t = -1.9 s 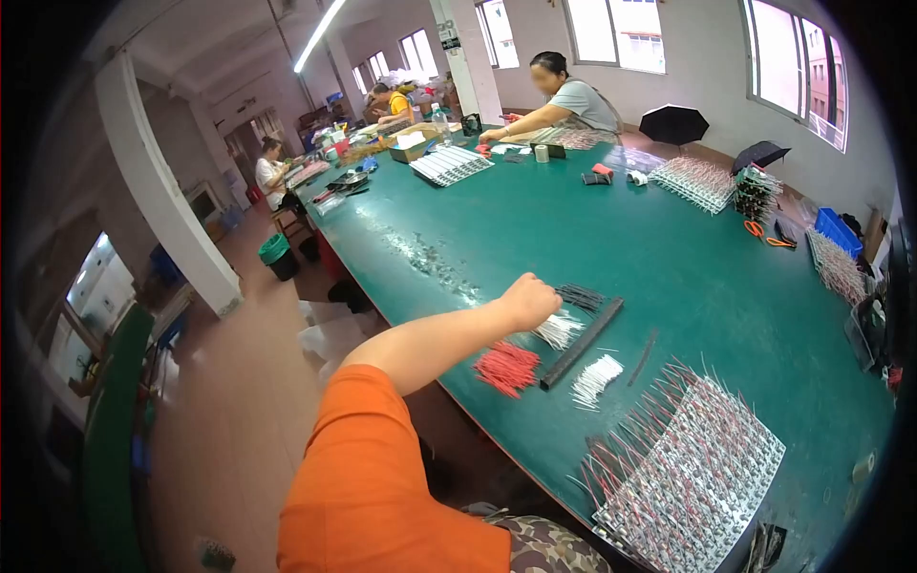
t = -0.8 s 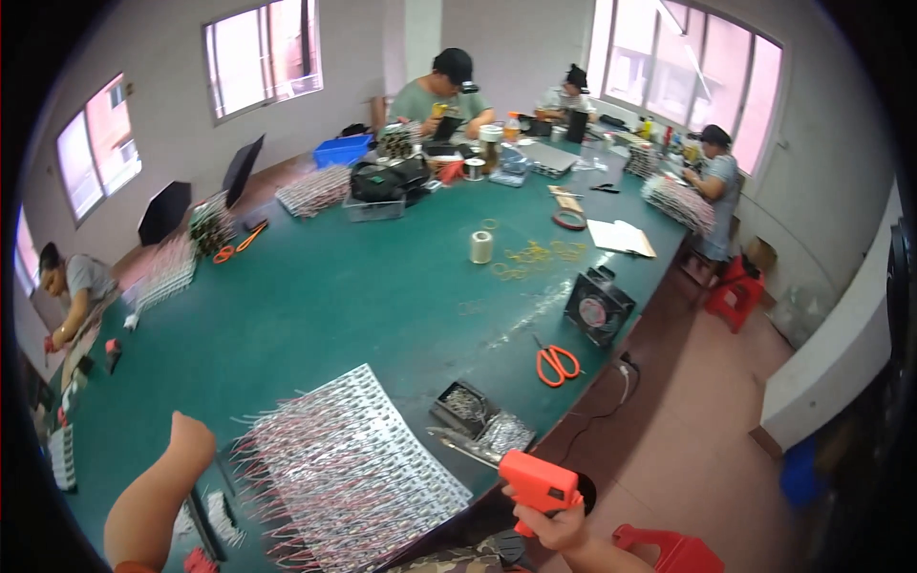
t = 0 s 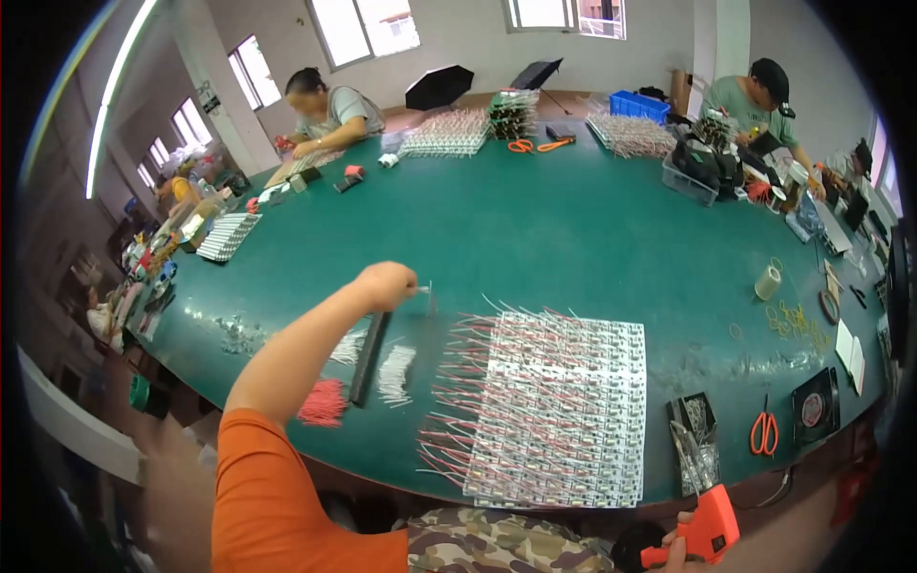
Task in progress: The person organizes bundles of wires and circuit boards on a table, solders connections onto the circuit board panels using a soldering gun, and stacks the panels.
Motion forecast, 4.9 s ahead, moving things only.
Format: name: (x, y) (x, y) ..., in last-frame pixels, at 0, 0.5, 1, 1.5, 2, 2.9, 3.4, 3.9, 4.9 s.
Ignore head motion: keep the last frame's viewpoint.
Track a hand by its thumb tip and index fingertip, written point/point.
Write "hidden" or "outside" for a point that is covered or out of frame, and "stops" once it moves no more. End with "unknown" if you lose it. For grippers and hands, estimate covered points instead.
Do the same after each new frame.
orange soldering gun: (706, 521) (709, 516) (697, 495) (680, 469) (658, 437) (670, 475) (655, 457) (645, 460) (651, 469)
small bunch of white wires: (423, 289) hidden hidden hidden hidden (609, 507) (603, 501) hidden hidden
left hand: (414, 294)/(407, 292) (408, 300)/(408, 297) (464, 341)/(466, 337) (508, 355)/(512, 354) (624, 484)/(617, 502) (608, 506)/(603, 516) (607, 489)/(600, 480) (603, 481)/(604, 487) (611, 461)/(609, 475)
right hand: (677, 540)/(695, 516) (677, 535)/(697, 507) (688, 517)/(703, 492) (691, 503)/(707, 473) (619, 454)/(633, 418) (634, 504)/(664, 464) (613, 488)/(652, 446) (617, 482)/(660, 442) (625, 492)/(679, 446)

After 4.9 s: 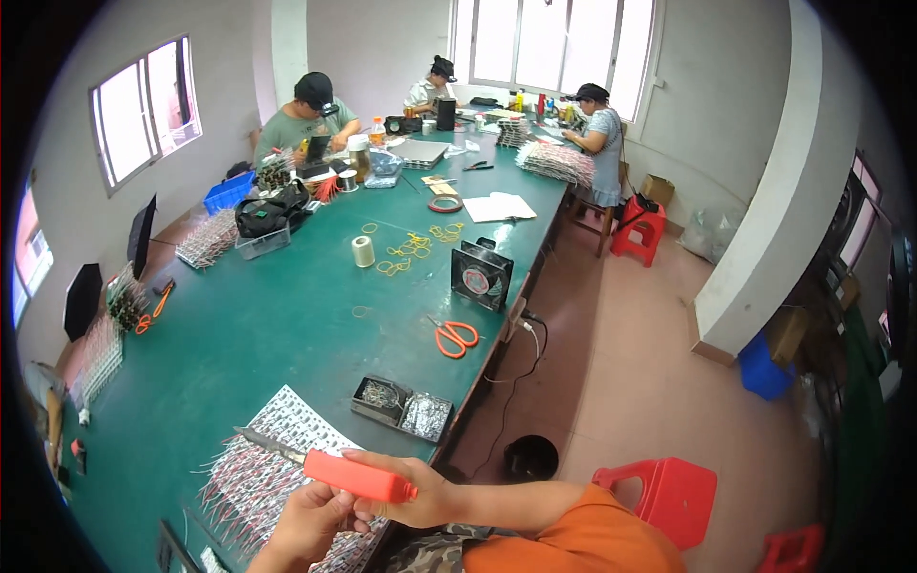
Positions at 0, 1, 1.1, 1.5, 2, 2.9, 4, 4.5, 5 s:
orange soldering gun: (351, 474) (448, 395) (445, 394) (400, 368) (359, 403) (355, 405) stops
left hand: (348, 490)/(362, 497) (203, 444)/(204, 444) (189, 439)/(191, 439) (257, 415)/(260, 405) (277, 422)/(276, 413) stops
right hand: (363, 500)/(344, 444) (439, 432)/(431, 404) (436, 433)/(429, 401) (400, 407)/(388, 377) (361, 434)/(355, 408) (358, 433)/(352, 411) (355, 434)/(347, 410) stops

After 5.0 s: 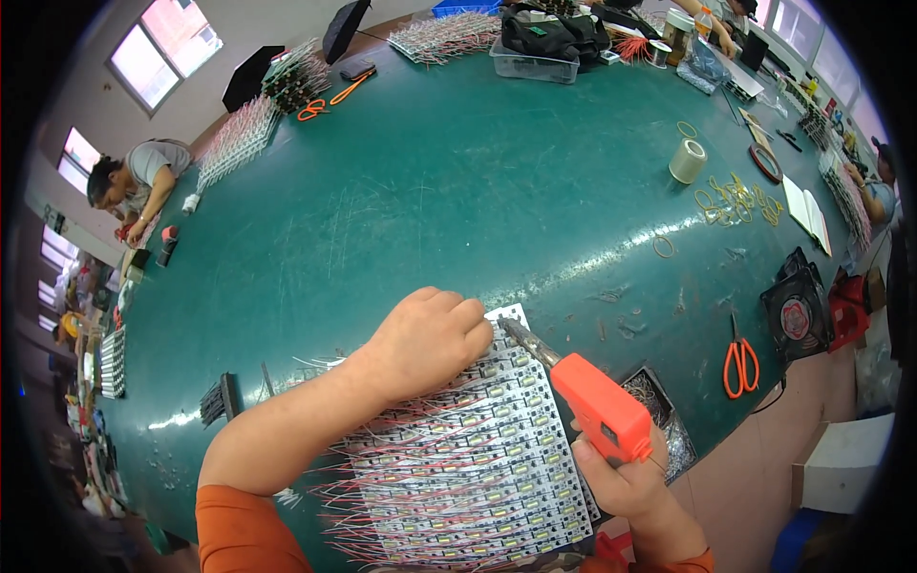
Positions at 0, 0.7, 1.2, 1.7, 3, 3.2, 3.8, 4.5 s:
orange soldering gun: (598, 403) (606, 408) (609, 410) (611, 427) (606, 425) (609, 426) (621, 446) (610, 445)
left hand: (466, 346)/(471, 335) (465, 343)/(468, 335) (467, 340)/(468, 334) (471, 365)/(481, 349) (474, 361)/(476, 351) (473, 362)/(476, 351) (476, 376)/(488, 360) (482, 382)/(483, 372)
right hand: (578, 448)/(601, 392) (576, 456)/(597, 401) (582, 456)/(606, 398) (587, 473)/(613, 415) (584, 472)/(606, 418) (585, 474)/(611, 418) (594, 488)/(620, 436) (589, 490)/(612, 439)

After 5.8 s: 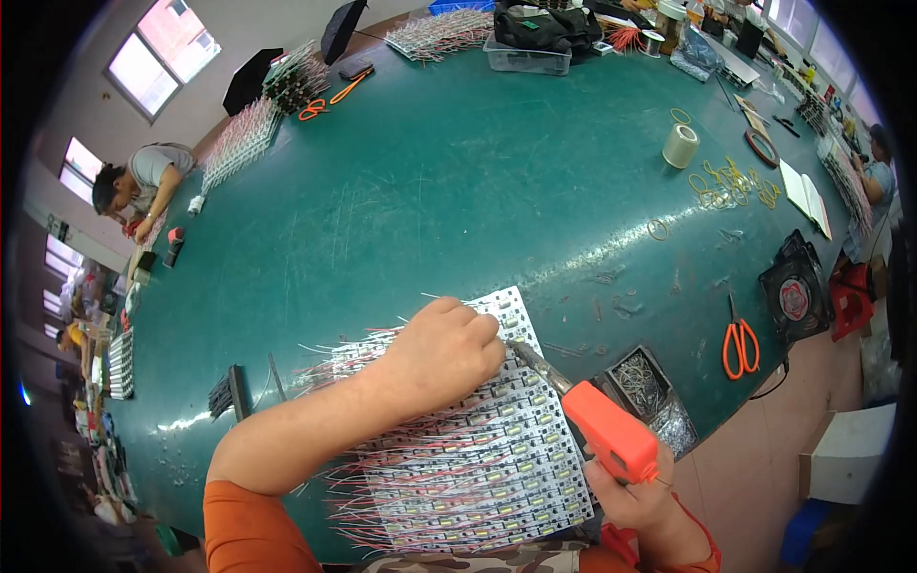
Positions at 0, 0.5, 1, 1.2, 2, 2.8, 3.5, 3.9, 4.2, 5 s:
orange soldering gun: (606, 427) (617, 432) (628, 438) (629, 451) (613, 449) (620, 448) (627, 448) (656, 446) (620, 456) (654, 443)
small bunch of white wires: hidden hidden hidden hidden hidden hidden hidden (491, 416) (569, 490) (578, 493)
left hand: (480, 362)/(477, 354) (480, 360)/(475, 355) (480, 359)/(483, 347) (484, 378)/(495, 363) (490, 380)/(487, 372) (488, 380)/(483, 372) (486, 378)/(485, 370) (478, 421)/(484, 409) (556, 498)/(554, 492) (575, 496)/(568, 503)

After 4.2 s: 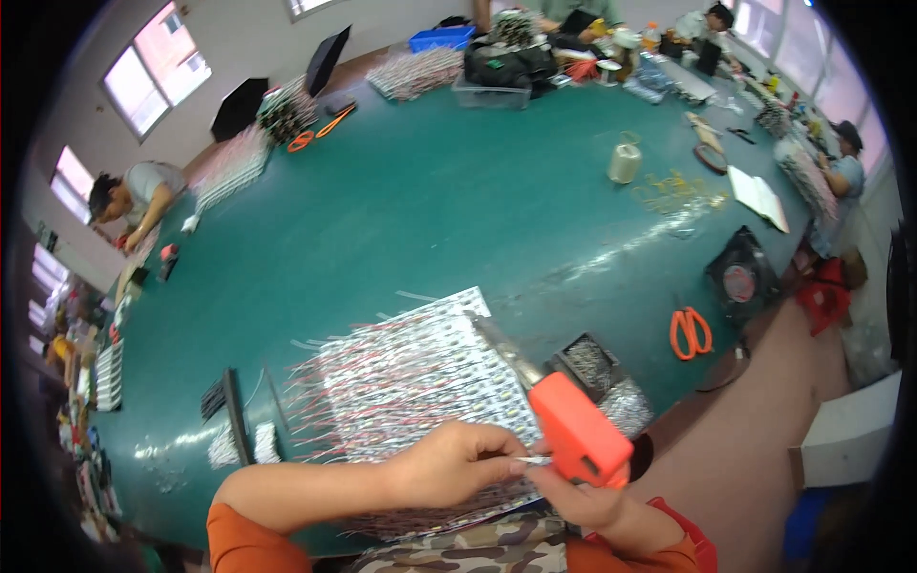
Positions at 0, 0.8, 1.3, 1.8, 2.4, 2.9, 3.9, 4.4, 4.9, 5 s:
orange soldering gun: (575, 425) (602, 409) (604, 403) (603, 425) (651, 404) (659, 403) (627, 427) (591, 450) (582, 447) (582, 448)
small bunch of white wires: (532, 460) (540, 462) (542, 447) (545, 431) (416, 311) (449, 332) hidden hidden hidden hidden
left hand: (520, 467)/(519, 464) (537, 464)/(533, 475) (538, 451)/(536, 457) (539, 436)/(541, 448) (418, 320)/(421, 324) (437, 335)/(440, 334) (448, 381)/(455, 367) (460, 390)/(463, 382) stops
right hand: (537, 469)/(560, 419) (551, 454)/(565, 417) (556, 442)/(576, 406) (563, 459)/(570, 417) (612, 445)/(628, 397) (631, 442)/(636, 393) (596, 467)/(599, 431) (569, 483)/(590, 439) (564, 482)/(583, 435) (564, 482)/(583, 436)

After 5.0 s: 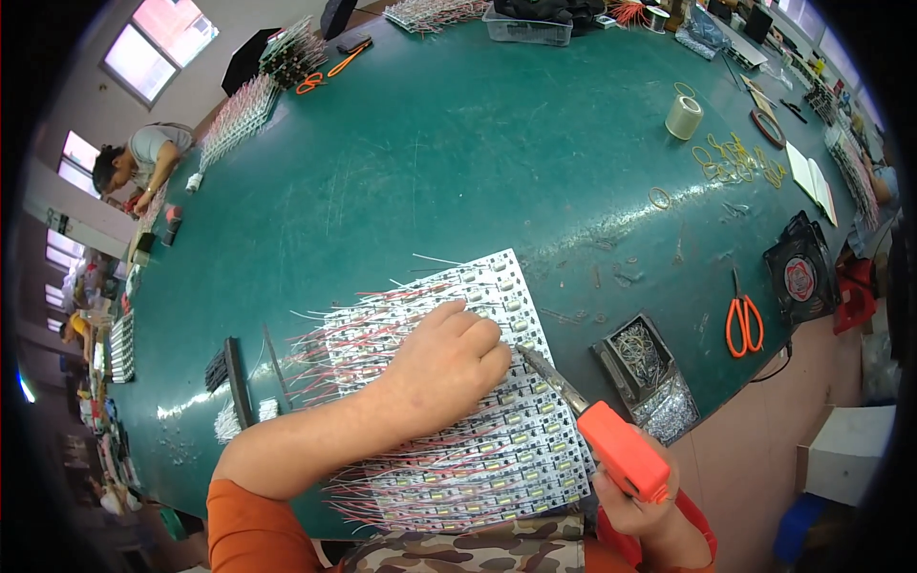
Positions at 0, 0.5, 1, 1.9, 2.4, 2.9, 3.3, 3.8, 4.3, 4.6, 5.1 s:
orange soldering gun: (619, 447) (637, 452) (640, 465) (623, 469) (625, 469) (637, 471) (634, 472) (628, 486) (623, 483) (631, 487) (636, 488)
left hand: (487, 371)/(487, 364) (485, 370)/(489, 365) (491, 383)/(504, 366) (496, 388)/(498, 381) (497, 388)/(496, 383) (496, 389)/(494, 385) (495, 389)/(496, 383) (502, 409)/(512, 396) (501, 406)/(506, 395) unknown
right hand: (594, 481)/(623, 436) (603, 486)/(627, 447) (604, 494)/(628, 460) (597, 499)/(627, 459) (597, 499)/(624, 459) (602, 499)/(628, 465) (601, 504)/(624, 469) (600, 512)/(625, 479) (595, 511)/(625, 474) (599, 513)/(627, 477) (601, 517)/(628, 481)

